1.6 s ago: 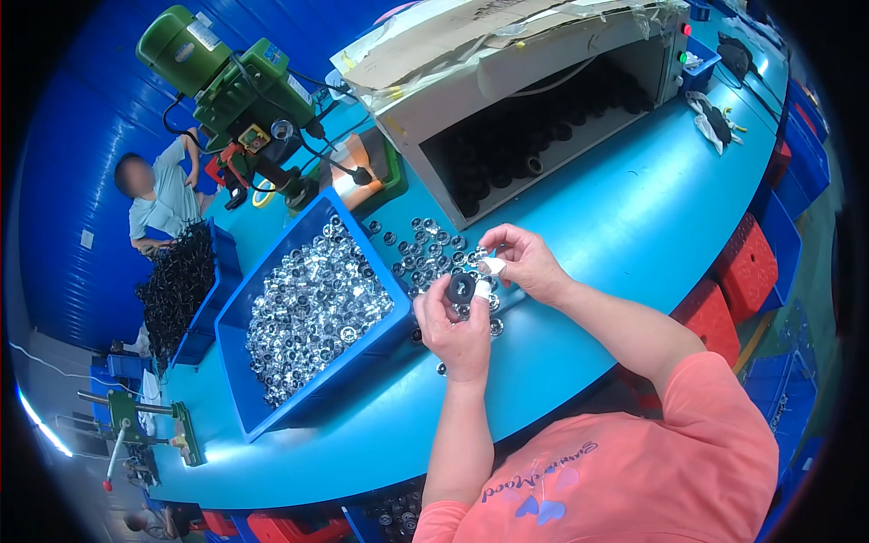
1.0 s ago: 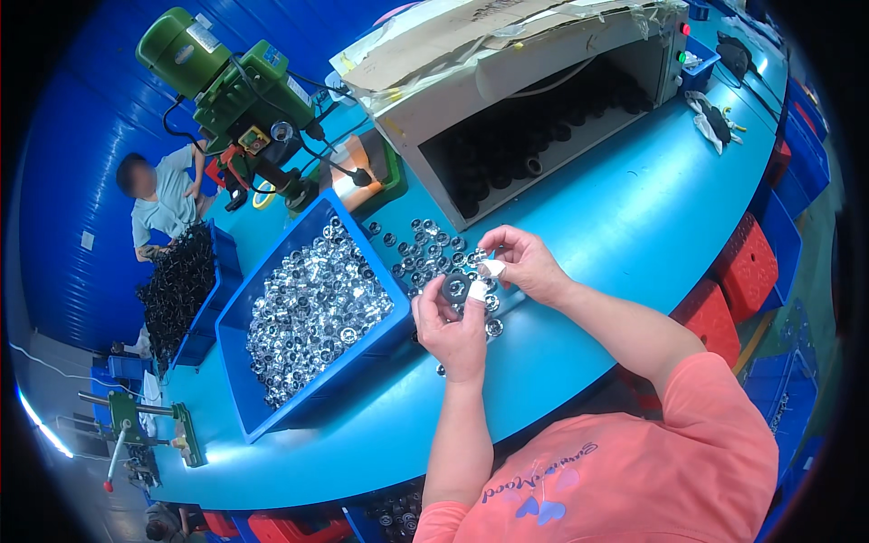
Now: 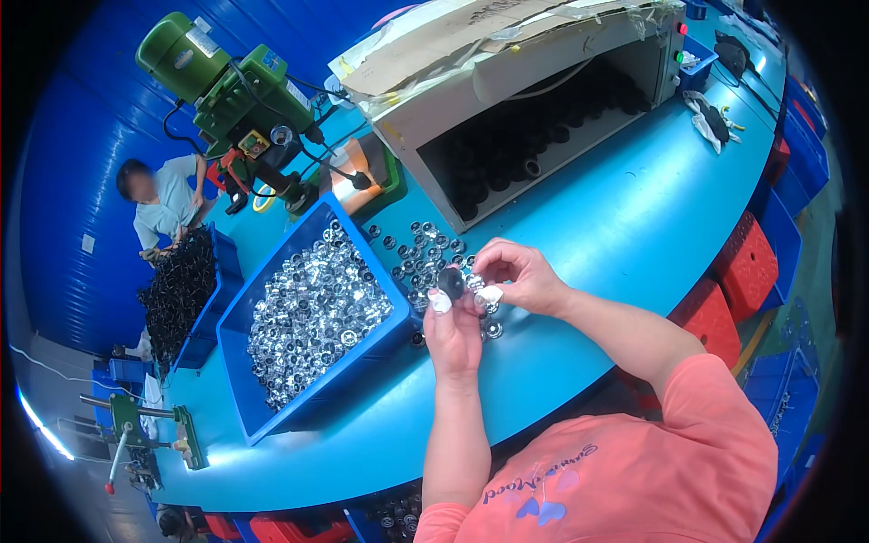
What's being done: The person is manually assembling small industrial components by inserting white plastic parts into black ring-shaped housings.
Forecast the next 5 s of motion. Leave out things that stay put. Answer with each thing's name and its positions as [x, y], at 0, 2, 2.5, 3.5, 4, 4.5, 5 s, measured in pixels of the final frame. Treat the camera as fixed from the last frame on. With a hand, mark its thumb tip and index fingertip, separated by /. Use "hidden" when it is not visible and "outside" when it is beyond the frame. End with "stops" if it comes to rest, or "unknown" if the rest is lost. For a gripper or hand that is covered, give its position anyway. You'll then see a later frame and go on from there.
black ring-shaped housing: [451, 284] [460, 288] [459, 293] [471, 280] stops
small shiny metal insert: [475, 284] [461, 288] [459, 293] [473, 283] stops
left hand: [431, 294]/[453, 271] [457, 288]/[459, 274] [457, 292]/[456, 278] [483, 287]/[455, 262] [481, 291]/[458, 266] [488, 288]/[461, 264] [483, 294]/[464, 270]

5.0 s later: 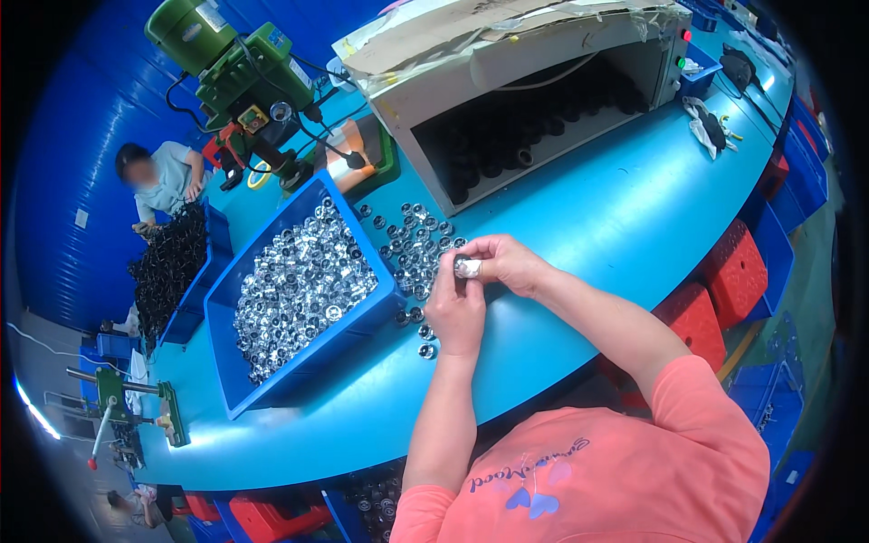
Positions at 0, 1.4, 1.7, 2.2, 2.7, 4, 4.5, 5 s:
left hand: [469, 276]/[451, 251] [458, 267]/[449, 245] [453, 268]/[446, 249] [455, 268]/[449, 245] [470, 274]/[456, 245] [473, 275]/[457, 249] [472, 279]/[453, 246] [457, 270]/[452, 248]

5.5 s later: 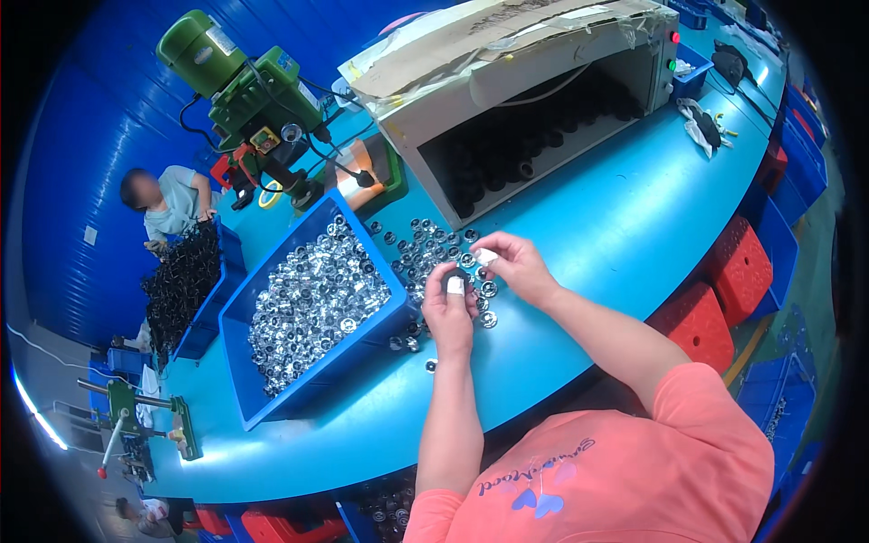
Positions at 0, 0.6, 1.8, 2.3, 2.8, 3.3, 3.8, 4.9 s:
black ring-shaped housing: [455, 282] [464, 274] [462, 276] [468, 285] [470, 280] [470, 301] [456, 311] [454, 318]
small shiny metal insert: hidden hidden hidden [468, 285] [470, 279] [470, 299] hidden [454, 317]
left hand: [458, 281]/[456, 265] [461, 277]/[459, 256] [472, 282]/[455, 257] [485, 289]/[461, 267] [487, 288]/[463, 264] [483, 306]/[464, 281] [452, 316]/[442, 304] [468, 333]/[438, 310]
right hand: [474, 269]/[465, 261] [472, 268]/[467, 270] [471, 268]/[463, 264] [476, 256]/[466, 264] [471, 267]/[469, 276] [463, 278]/[464, 294] [460, 296]/[451, 298] [457, 301]/[449, 304]

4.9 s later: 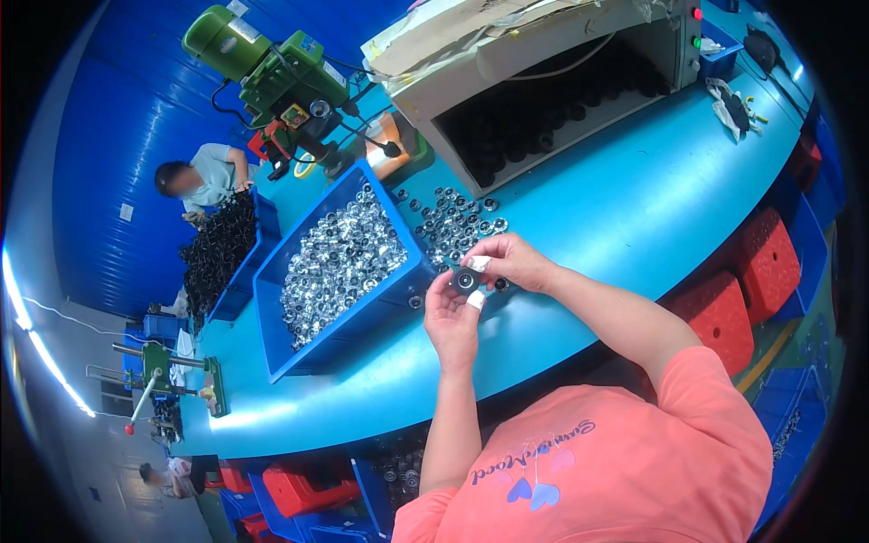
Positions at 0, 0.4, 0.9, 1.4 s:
right hand: [469, 265]/[463, 267] [469, 279]/[467, 292] stops

